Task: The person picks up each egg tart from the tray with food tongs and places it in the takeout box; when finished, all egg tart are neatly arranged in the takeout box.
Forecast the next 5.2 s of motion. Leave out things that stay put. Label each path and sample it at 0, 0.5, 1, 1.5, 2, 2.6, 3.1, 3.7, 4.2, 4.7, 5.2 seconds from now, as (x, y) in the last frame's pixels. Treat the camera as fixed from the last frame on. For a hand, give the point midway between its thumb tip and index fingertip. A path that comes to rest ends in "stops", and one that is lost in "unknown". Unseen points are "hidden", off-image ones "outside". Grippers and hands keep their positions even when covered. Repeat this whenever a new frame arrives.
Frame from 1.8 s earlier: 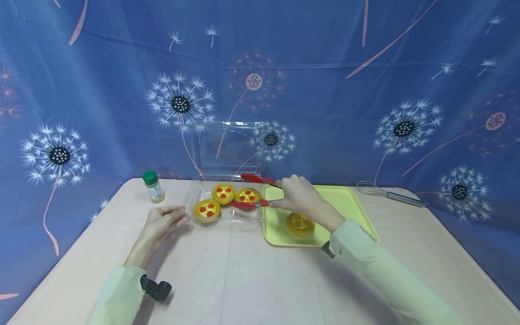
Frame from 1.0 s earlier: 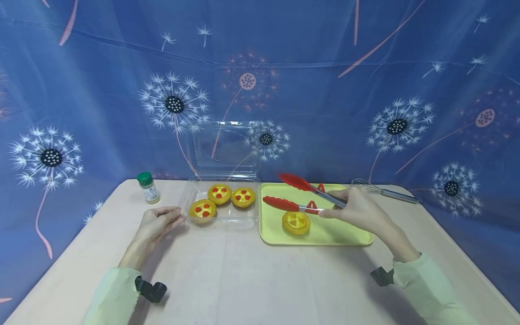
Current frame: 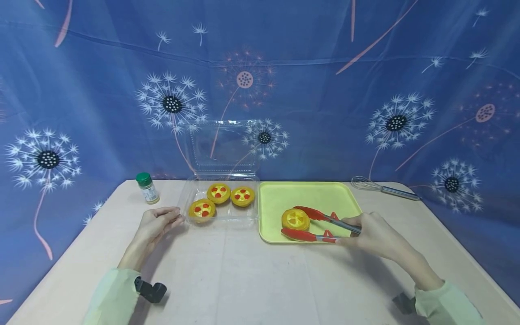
red-tipped food tongs: (333, 229) (332, 227) (321, 209) (282, 204) (264, 206) (258, 205) (256, 204) (257, 205) (257, 201) (260, 201) (317, 200)
egg tart with yellow topping: (296, 220) (296, 217) (283, 197) (246, 197) (233, 204) (230, 204) (228, 205) (229, 205) (228, 210) stops
right hand: (344, 234) (346, 231) (335, 213) (296, 210) (276, 213) (272, 213) (273, 211) (268, 212) (269, 208) (273, 206) (332, 201)

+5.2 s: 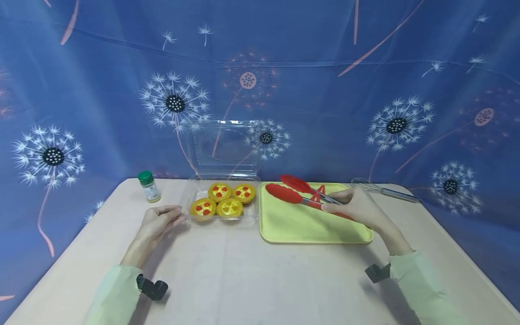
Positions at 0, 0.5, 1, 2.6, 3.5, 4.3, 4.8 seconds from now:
red-tipped food tongs: (318, 200) (390, 212) hidden (420, 251) stops
left hand: (183, 211) (183, 211) (182, 212) (184, 210) (185, 175) (196, 173) (197, 173)
right hand: (332, 201) (408, 216) unknown

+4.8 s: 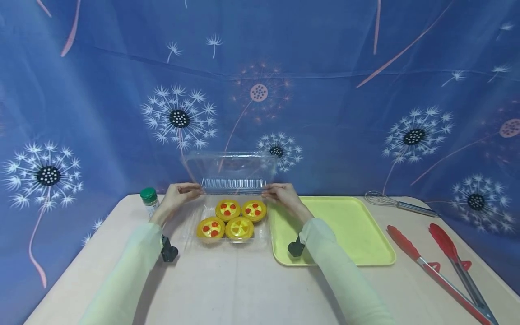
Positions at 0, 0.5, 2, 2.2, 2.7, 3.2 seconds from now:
clear plastic hinged takeout box: (232, 206) (231, 213) (233, 218) (233, 218) (232, 217) hidden
left hand: (202, 190) (200, 193) (189, 234) stops
right hand: (272, 189) (271, 188) (274, 241) (275, 238) (276, 235) unknown

